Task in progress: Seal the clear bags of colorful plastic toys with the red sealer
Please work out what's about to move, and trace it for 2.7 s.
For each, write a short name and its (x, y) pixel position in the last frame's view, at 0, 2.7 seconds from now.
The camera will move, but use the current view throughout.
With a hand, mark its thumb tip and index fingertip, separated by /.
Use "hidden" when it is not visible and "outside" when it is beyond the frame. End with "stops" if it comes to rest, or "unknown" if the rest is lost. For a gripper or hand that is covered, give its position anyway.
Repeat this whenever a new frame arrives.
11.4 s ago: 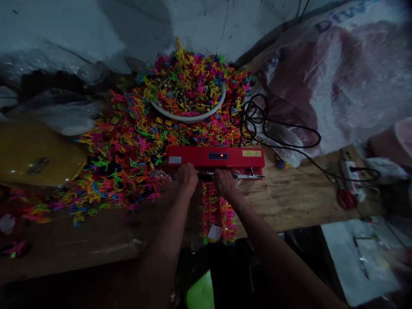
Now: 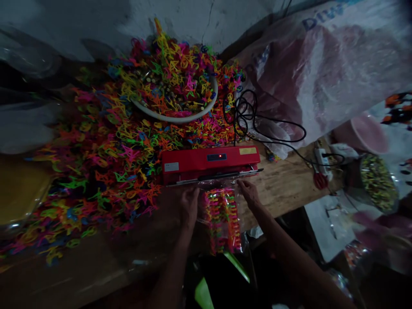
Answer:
right hand: (239, 180)/(237, 184) (227, 176)/(228, 183)

